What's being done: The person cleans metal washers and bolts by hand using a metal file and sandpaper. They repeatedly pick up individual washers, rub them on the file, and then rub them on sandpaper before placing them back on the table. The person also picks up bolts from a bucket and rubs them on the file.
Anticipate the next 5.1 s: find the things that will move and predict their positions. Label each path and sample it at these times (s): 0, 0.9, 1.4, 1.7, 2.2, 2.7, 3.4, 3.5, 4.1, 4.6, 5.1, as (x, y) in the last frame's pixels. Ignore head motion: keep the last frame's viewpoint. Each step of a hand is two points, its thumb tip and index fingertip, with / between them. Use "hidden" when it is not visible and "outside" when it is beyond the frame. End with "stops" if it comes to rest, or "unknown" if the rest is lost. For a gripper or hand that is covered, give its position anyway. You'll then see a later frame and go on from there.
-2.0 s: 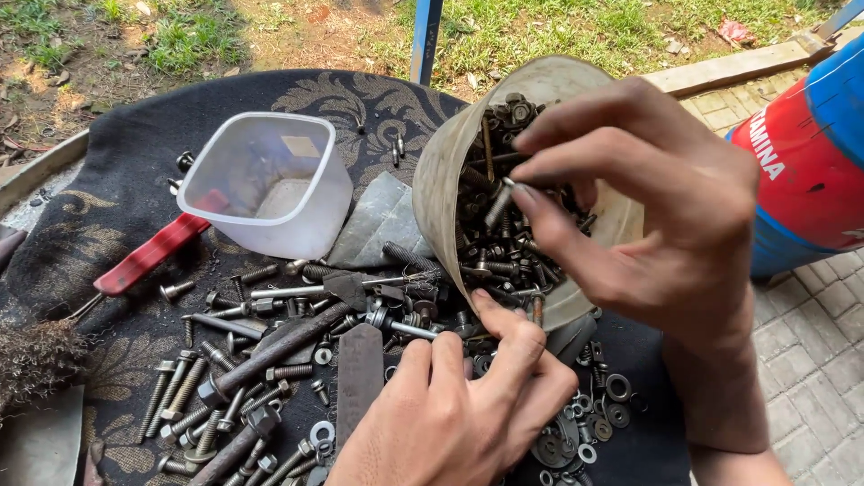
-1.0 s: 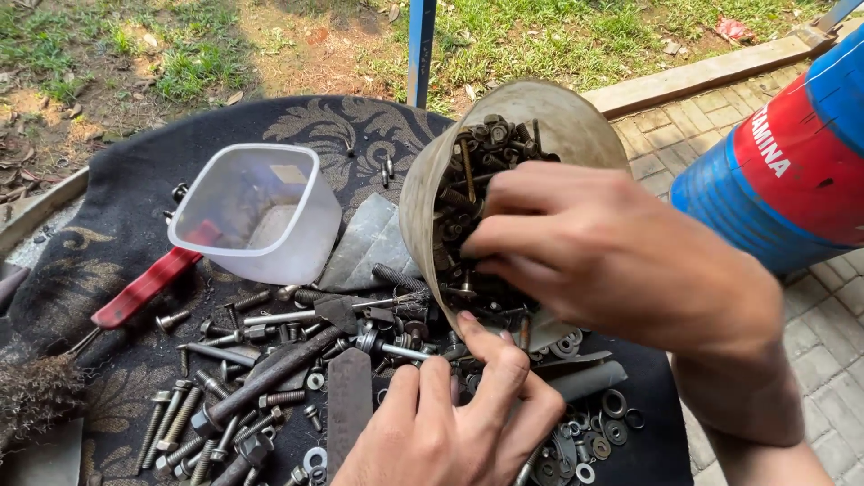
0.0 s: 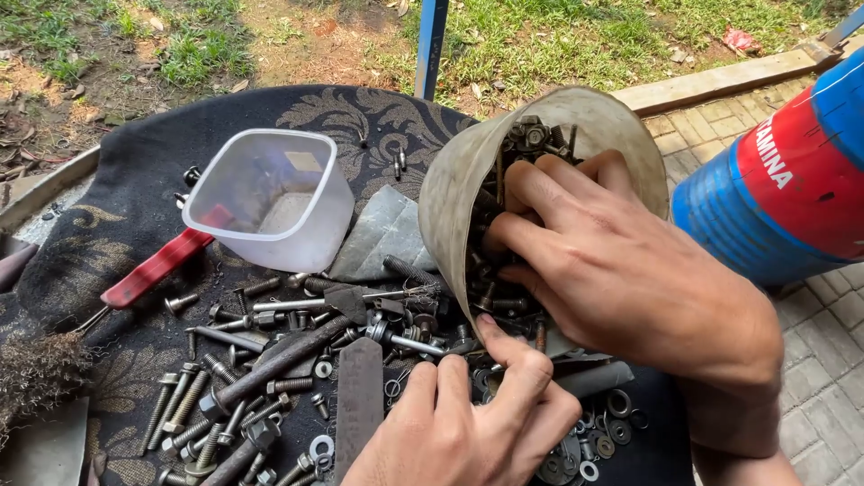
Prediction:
beige plastic bucket of bolts: (536, 209) (525, 189) (511, 184) (519, 188) (519, 190) (518, 177) (508, 188) stops
gray sandpaper sheet: (594, 378) (594, 378) (594, 378) (594, 378) (594, 378) (594, 378) (577, 416) (611, 449) outside outside outside
short dark flanged bolt: hidden (525, 243) (569, 170) (611, 175) hidden hidden hidden hidden hidden hidden hidden
left hand: (516, 383)/(520, 370) (504, 372)/(523, 339) (488, 356)/(531, 295) (513, 361)/(530, 297) (498, 360)/(530, 302) (465, 335)/(542, 250) (533, 463)/(570, 332) (548, 482)/(602, 362) (431, 472)/outside (332, 481)/(330, 454) outside/(326, 482)
right hand: (509, 276)/(518, 257) (521, 217)/(518, 225) (591, 150)/(570, 182) (647, 144)/(605, 165) (603, 144)/(585, 140) (598, 406)/(580, 386) (597, 412)/(589, 400) (611, 457)/(647, 442) (477, 440)/(496, 414) (369, 458)/(392, 357) (473, 447)/(447, 400)

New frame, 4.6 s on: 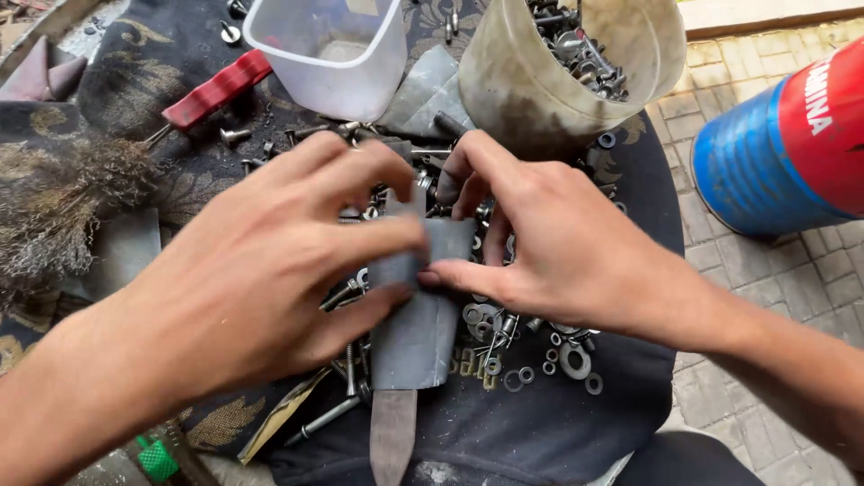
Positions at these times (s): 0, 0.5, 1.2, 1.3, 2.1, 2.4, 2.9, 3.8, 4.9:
gray sandpaper sheet: (419, 304) (407, 308) (390, 302) (387, 300) (395, 305) (393, 306) (396, 308) (387, 311) (390, 302)
small metal washer: hidden (501, 267) (389, 256) (393, 242) (417, 226) (410, 246) (419, 253) (401, 312) hidden
left hand: (405, 282)/(407, 258) (407, 305)/(402, 280) (388, 304)/(397, 196) (386, 318)/(398, 191) (398, 351)/(408, 199) (394, 350)/(408, 197) (396, 397)/(412, 193) (384, 400)/(404, 191) (386, 403)/(411, 193)
right hand: (423, 283)/(452, 200) (509, 291)/(491, 250) (403, 261)/(390, 250) (399, 254)/(375, 230) (415, 233)/(409, 202) (413, 247)/(404, 230) (419, 255)/(411, 234) (398, 317)/(386, 292) (416, 311)/(405, 309)

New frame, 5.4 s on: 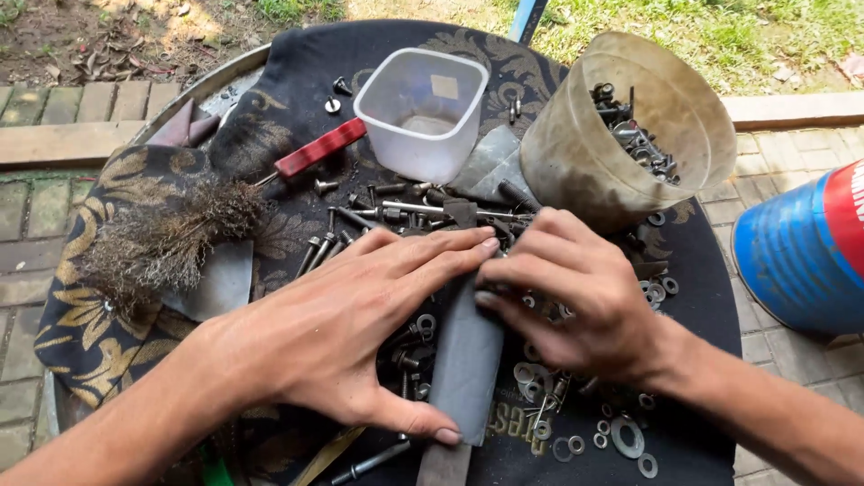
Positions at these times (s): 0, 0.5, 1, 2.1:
right hand: (476, 298)/(485, 277) (475, 286)/(478, 263) (471, 292)/(480, 263) (492, 290)/(496, 281)

